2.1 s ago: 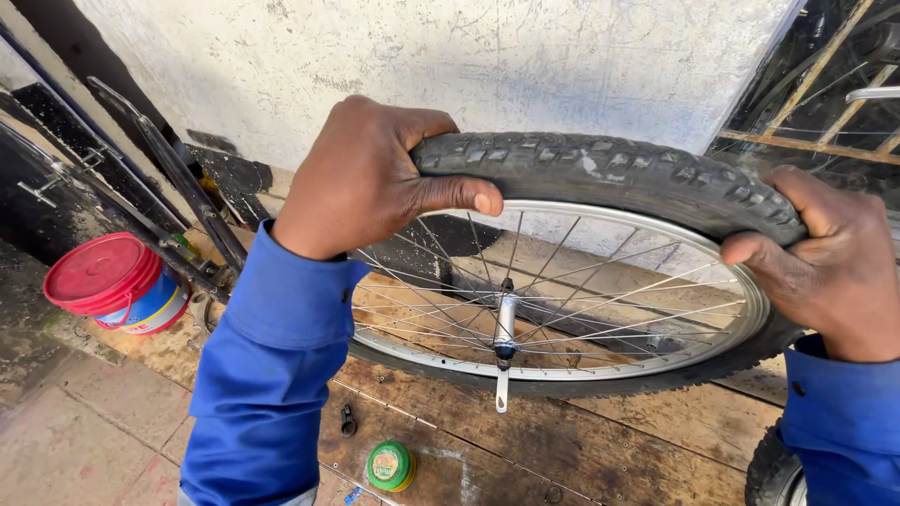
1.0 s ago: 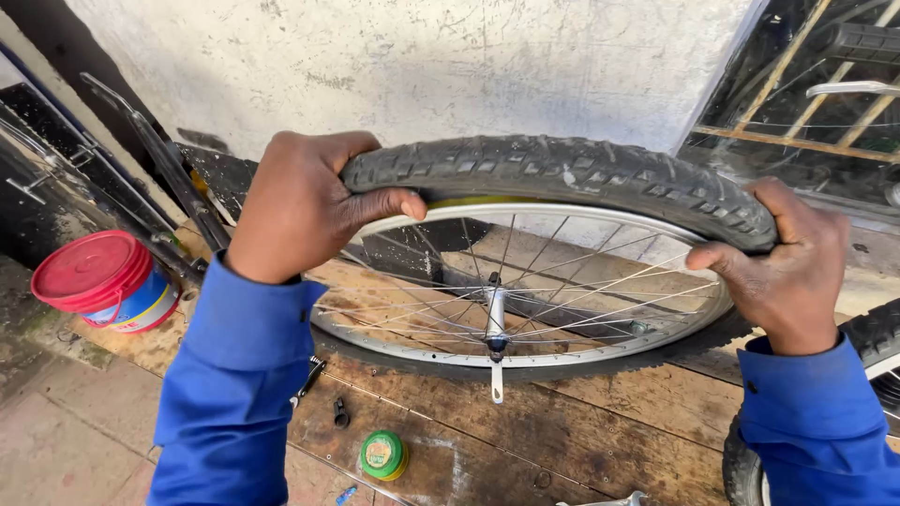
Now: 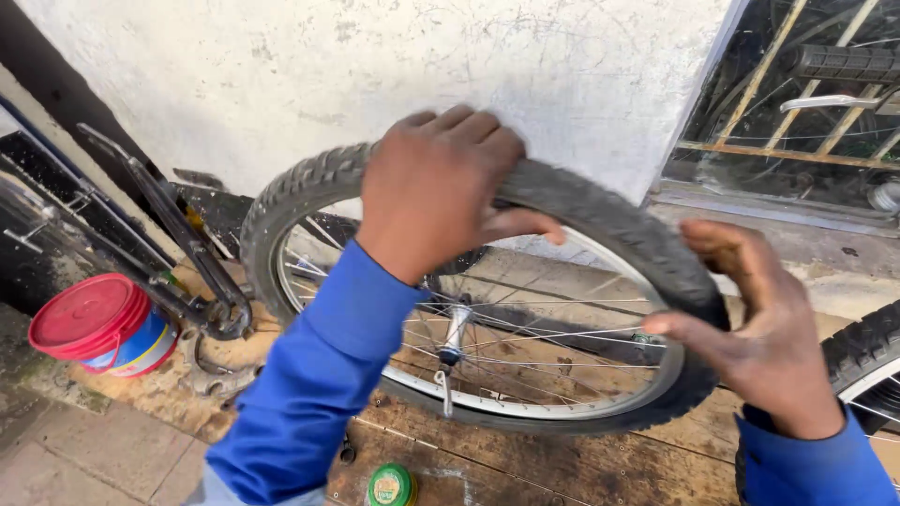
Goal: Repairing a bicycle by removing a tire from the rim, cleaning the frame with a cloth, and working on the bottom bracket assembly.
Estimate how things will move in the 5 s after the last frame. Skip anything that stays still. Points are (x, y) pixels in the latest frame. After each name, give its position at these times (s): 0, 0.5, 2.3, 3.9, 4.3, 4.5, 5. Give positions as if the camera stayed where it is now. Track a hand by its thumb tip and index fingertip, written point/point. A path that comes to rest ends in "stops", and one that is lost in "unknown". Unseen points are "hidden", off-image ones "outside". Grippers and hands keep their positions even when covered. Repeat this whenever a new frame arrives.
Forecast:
bicycle wheel with black tire, no reflectors: (478, 292) (526, 294) (506, 282) (529, 288) (503, 249) (445, 270) (460, 272)
left hand: (565, 241)/(506, 163) (412, 208)/(388, 191) (409, 197)/(340, 139) (356, 246)/(331, 228) (270, 210)/(258, 201) (329, 197)/(295, 181) (394, 203)/(337, 201)
right hand: (644, 328)/(687, 228) (692, 323)/(735, 311) (723, 352)/(736, 329) unknown

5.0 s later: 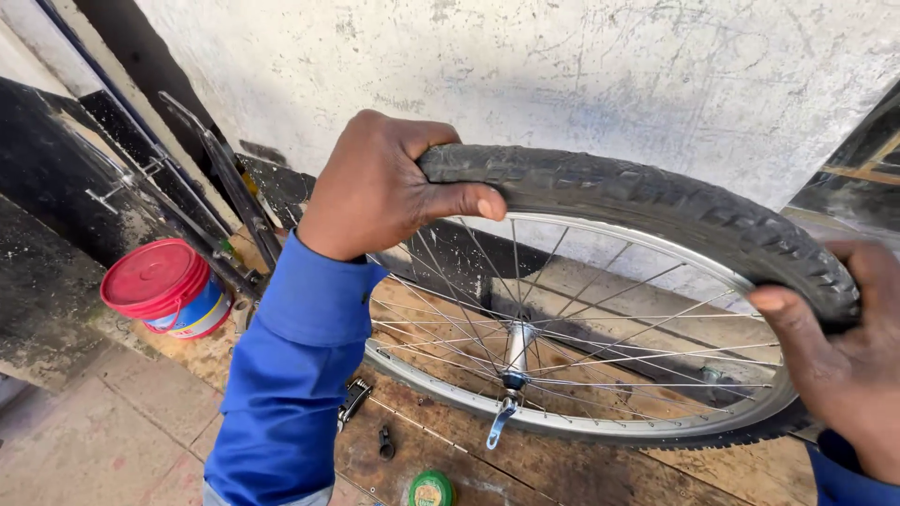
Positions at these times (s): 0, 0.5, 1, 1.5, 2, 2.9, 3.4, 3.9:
bicycle wheel with black tire, no reflectors: (577, 302) (587, 312) (589, 318) (592, 322) (596, 286) (532, 236) (481, 196) (488, 202)
left hand: (506, 211)/(437, 201) (427, 230)/(387, 186) (412, 212)/(392, 230) (455, 230)/(430, 192) (406, 222)/(373, 199) (363, 141)/(364, 142) (379, 116)/(330, 61) (577, 332)/(574, 314)
right hand: (750, 296)/(802, 250) (685, 235)/(761, 206) (680, 243)/(766, 162) (648, 256)/(719, 163) (809, 301)/(790, 278) (677, 303)/(729, 278) (608, 323)/(655, 296) (741, 470)/(725, 433)

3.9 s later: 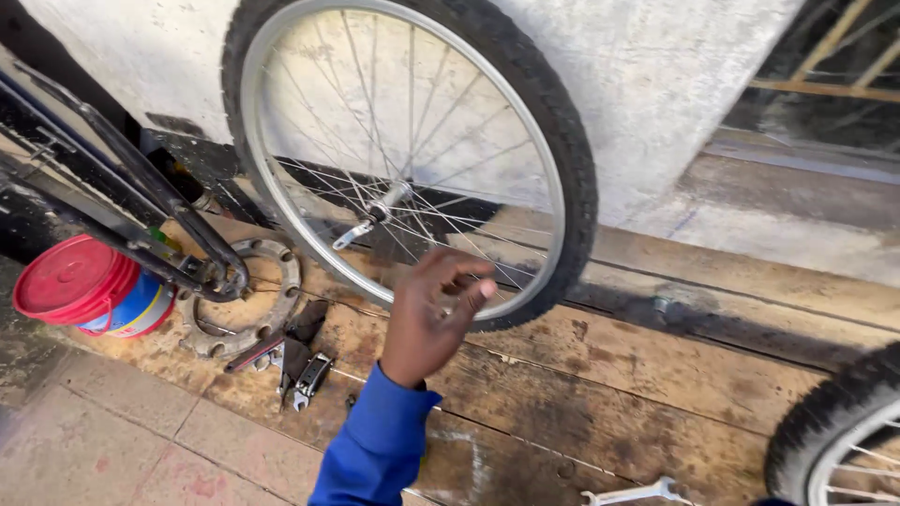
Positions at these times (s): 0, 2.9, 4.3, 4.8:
bicycle wheel with orange reflectors: (851, 443) (662, 284) (568, 321) (568, 321)
left hand: (494, 286)/(491, 267) (377, 288)/(361, 278) (517, 404)/(494, 383) outside

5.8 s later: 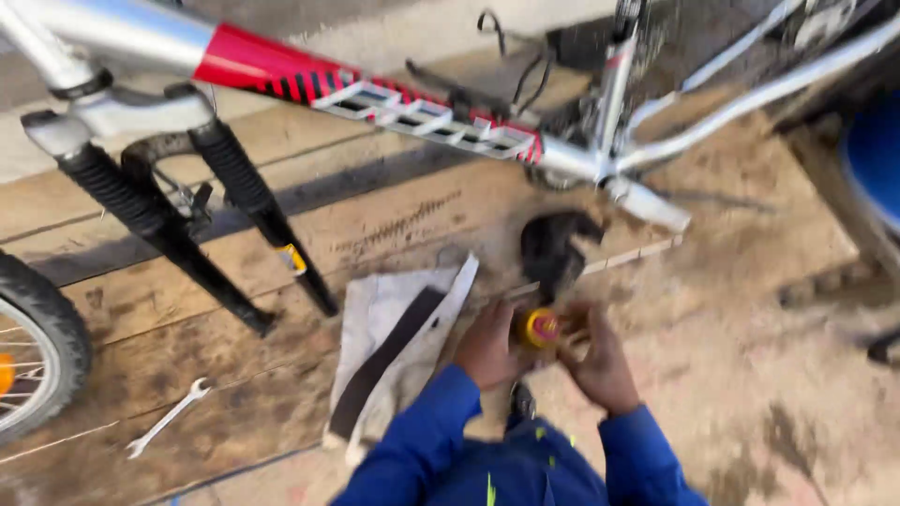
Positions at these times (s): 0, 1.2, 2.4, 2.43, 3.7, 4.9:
dirty white cloth: (394, 351) (440, 330) outside outside outside outside
yellow bottle with red cap: (537, 329) (504, 355) (160, 441) (153, 441) outside outside
left hand: (537, 366)/(524, 306) (405, 352)/(403, 351) outside outside outside (76, 439)/(86, 434)
right hand: (553, 347)/(563, 308) (504, 381)/(493, 341) (153, 481)/(149, 421) (146, 482)/(142, 421) outside (233, 402)/(247, 409)

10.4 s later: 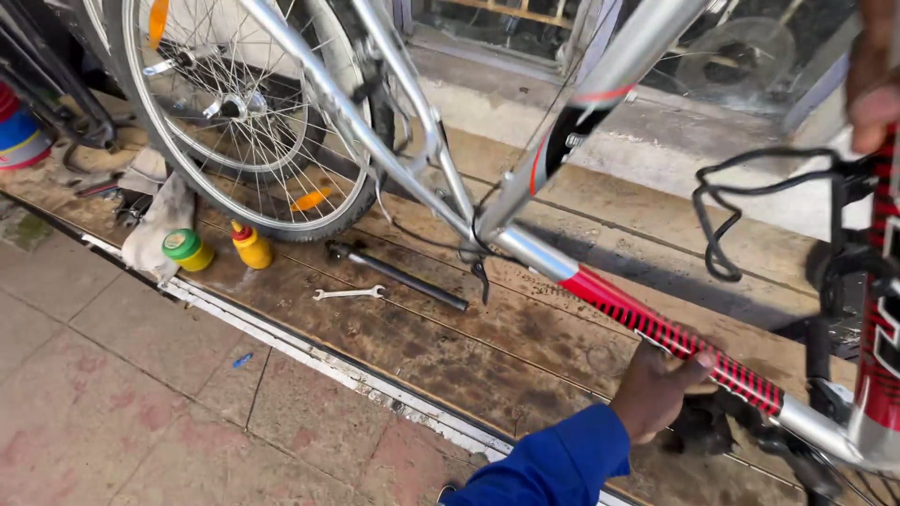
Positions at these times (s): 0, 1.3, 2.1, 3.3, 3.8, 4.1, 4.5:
silver and red bicycle frame: (562, 183) (573, 219) (568, 218) hidden hidden (593, 261) (568, 241)
black seat post: (401, 277) (401, 277) (401, 277) (381, 271) (349, 252) (315, 238) (307, 236)
left hand: (710, 354)/(697, 351) (705, 395)/(699, 421) (491, 355)/(483, 362) (424, 290)/(419, 283) (381, 272)/(382, 256) (334, 256)/(341, 236) (320, 243)/(327, 248)
right hand: (848, 109)/(862, 93) (649, 261)/(661, 238) (658, 271)/(715, 204) unknown

